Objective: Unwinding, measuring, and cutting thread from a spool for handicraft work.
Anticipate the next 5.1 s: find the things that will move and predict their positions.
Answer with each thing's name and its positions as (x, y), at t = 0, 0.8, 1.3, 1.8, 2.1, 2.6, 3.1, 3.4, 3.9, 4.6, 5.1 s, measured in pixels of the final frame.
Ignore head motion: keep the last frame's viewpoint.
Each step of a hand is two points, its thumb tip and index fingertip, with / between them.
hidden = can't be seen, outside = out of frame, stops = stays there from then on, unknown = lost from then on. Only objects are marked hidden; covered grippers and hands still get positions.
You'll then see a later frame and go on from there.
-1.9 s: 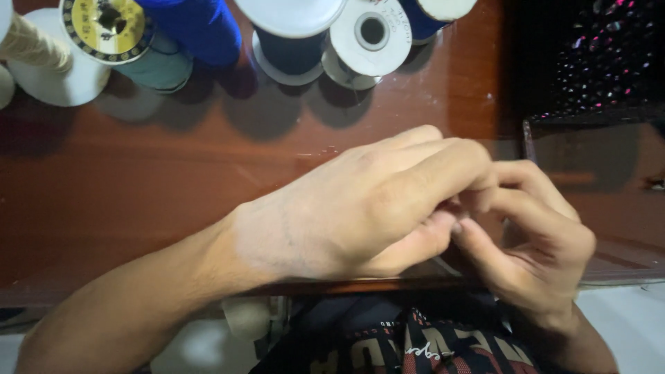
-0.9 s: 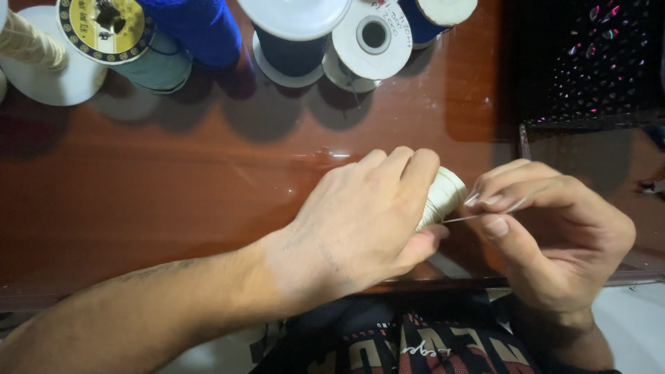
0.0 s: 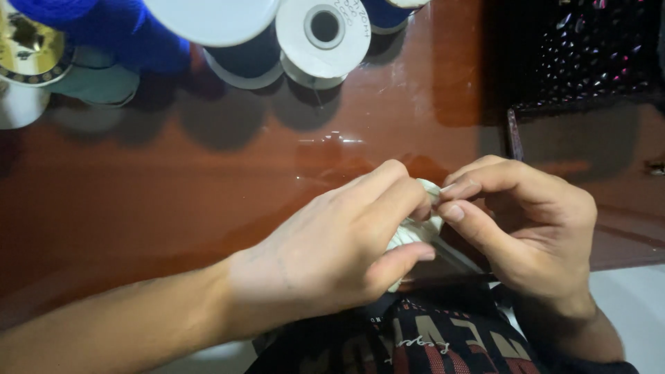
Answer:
small spool of off-white thread: (414, 231) (410, 247) (414, 263) (423, 262) (412, 252) (408, 259) (418, 247) (421, 242) (418, 248) (414, 239) (415, 239)
left hand: (427, 268)/(421, 217) (406, 261)/(409, 235) (391, 254)/(402, 237) (401, 259)/(400, 244) (400, 250)/(398, 232) (397, 264)/(409, 244) (401, 264)/(402, 245) (395, 261)/(387, 246) (406, 264)/(397, 239) (403, 232)/(389, 220) (369, 224)/(350, 229)
right hand: (450, 207)/(452, 188) (450, 222)/(452, 204) (450, 227)/(453, 210) (454, 228)/(462, 213) (454, 226)/(463, 210) (449, 227)/(453, 201) (449, 222)/(446, 207) (454, 218)/(456, 204) (443, 232)/(445, 212) (440, 232)/(437, 204) (448, 242)/(445, 211)

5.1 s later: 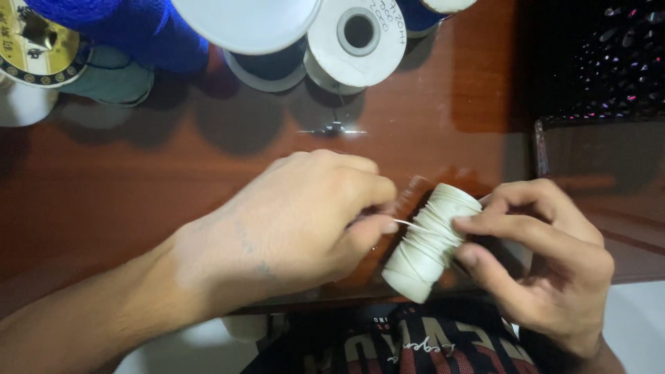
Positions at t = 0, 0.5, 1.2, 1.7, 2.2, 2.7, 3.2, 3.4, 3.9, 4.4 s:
small spool of off-white thread: (431, 243) (452, 248) (465, 252) (458, 246) (459, 242) (462, 237) (465, 238) (462, 237) (459, 241) (456, 247)
left hand: (385, 228)/(364, 231) (445, 258)/(436, 239) (468, 245)/(448, 232) (458, 245)/(448, 229) (442, 269)/(444, 232) (449, 275)/(461, 222) (420, 295)/(421, 267) (415, 291)/(424, 262) (440, 271)/(444, 241) (466, 263)/(449, 246)
right hand: (463, 246)/(462, 214) (458, 264)/(484, 231) (495, 249)/(486, 223) (480, 250)/(491, 219) (476, 257)/(481, 233) (472, 240)/(488, 224) (481, 241)/(495, 229) (477, 243)/(487, 230) (471, 239)/(481, 232) (468, 241)/(474, 238)

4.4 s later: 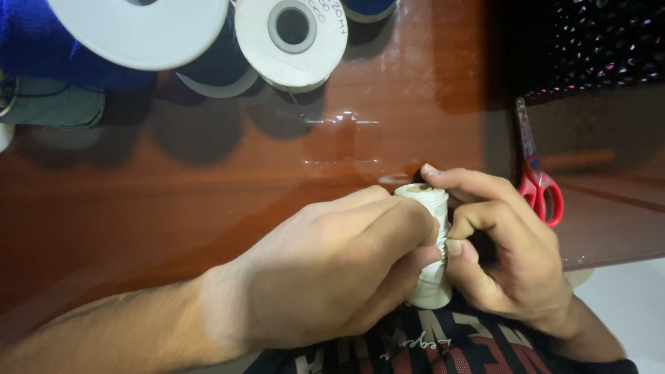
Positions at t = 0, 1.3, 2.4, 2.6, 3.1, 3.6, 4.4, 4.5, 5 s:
small spool of off-white thread: (431, 245) (411, 229) (437, 224) (437, 227) (433, 229) (432, 225) (437, 231) (438, 232) (440, 238)
left hand: (434, 264)/(415, 248) (437, 274)/(438, 210) (429, 292)/(429, 224) (430, 296)/(426, 227) (427, 281)/(437, 215) (432, 270)/(436, 204) (428, 293)/(430, 231) (429, 297)/(431, 232) (431, 269)/(428, 250)
right hand: (448, 236)/(456, 232) (439, 246)/(455, 223) (463, 239)/(476, 219) (463, 240)/(480, 221) (471, 234)/(488, 215) (472, 222)/(491, 205) (477, 232)/(492, 217) (481, 236)/(492, 221) (473, 244)/(480, 231)

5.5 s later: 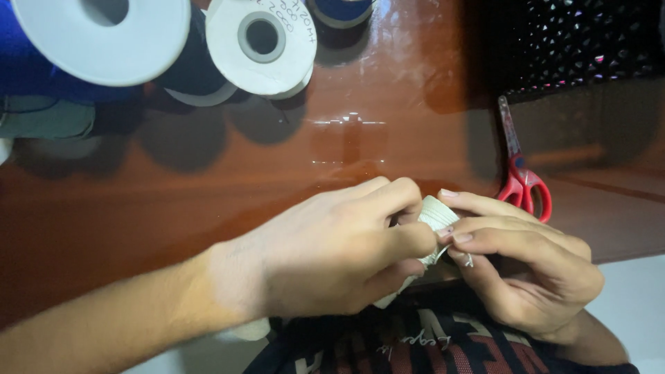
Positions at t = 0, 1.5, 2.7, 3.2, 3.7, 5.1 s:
small spool of off-white thread: (424, 241) (405, 252) (406, 251) (411, 259) (412, 262) (396, 276)
left hand: (415, 274)/(416, 254) (396, 243)/(397, 229) (394, 265)/(403, 231) (399, 269)/(402, 240) (397, 264)/(397, 240) (395, 260)/(396, 252)
right hand: (456, 243)/(463, 232) (438, 253)/(442, 241) (443, 251)/(444, 240) (446, 243)/(447, 224) (447, 253)/(435, 220) (446, 266)/(446, 251)

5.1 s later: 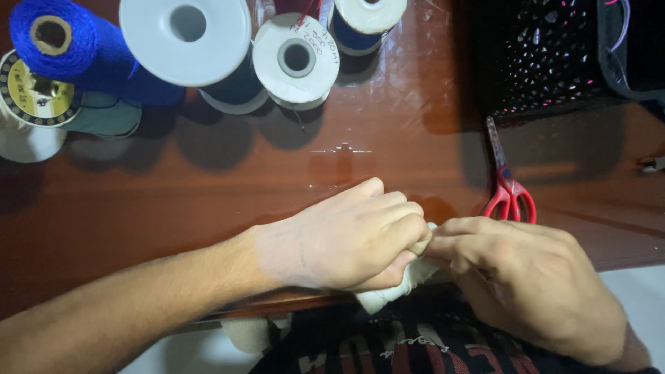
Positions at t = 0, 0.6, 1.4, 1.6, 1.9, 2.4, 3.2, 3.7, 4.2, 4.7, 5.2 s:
small spool of off-white thread: (403, 275) (399, 271) (400, 282) (400, 282) (407, 279) (412, 267) (402, 249) (409, 246) (411, 253) (411, 256) (408, 259)
left hand: (403, 260)/(405, 252) (402, 261)/(395, 245) (400, 275)/(391, 272) (400, 273)/(396, 272) (402, 288)/(394, 274) (403, 290)/(414, 252) (396, 285)/(394, 227) (401, 267)/(395, 229) (396, 261)/(393, 245) (388, 266)/(401, 254) (396, 255)/(396, 248)
right hand: (451, 268)/(452, 253) (442, 268)/(456, 243) (420, 262)/(450, 257) (419, 259)/(454, 259) (434, 274)/(456, 265) (450, 271)/(443, 242) (466, 252)/(472, 213) (474, 235)/(492, 197) (469, 236)/(485, 199) (467, 240)/(480, 203) (462, 240)/(476, 201)

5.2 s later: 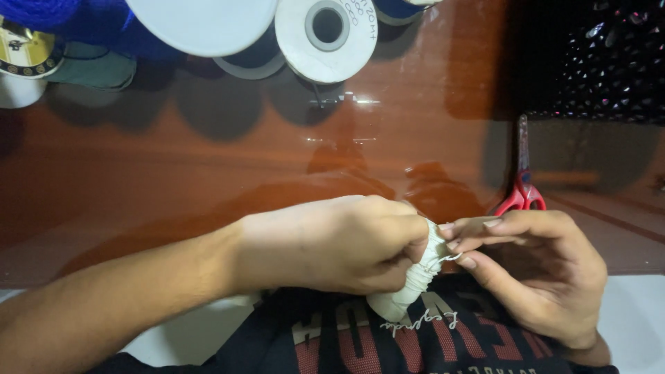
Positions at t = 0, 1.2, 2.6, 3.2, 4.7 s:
small spool of off-white thread: (416, 272) (420, 268) (415, 276) (416, 278) (403, 279)
left hand: (406, 269)/(406, 261) (414, 267)/(399, 252) (417, 283)/(398, 259) (409, 264)/(397, 258) (399, 298)/(397, 269)
right hand: (471, 258)/(494, 222) (439, 274)/(470, 230) (436, 281)/(449, 246) (431, 277)/(457, 256) (438, 304)/(452, 297)

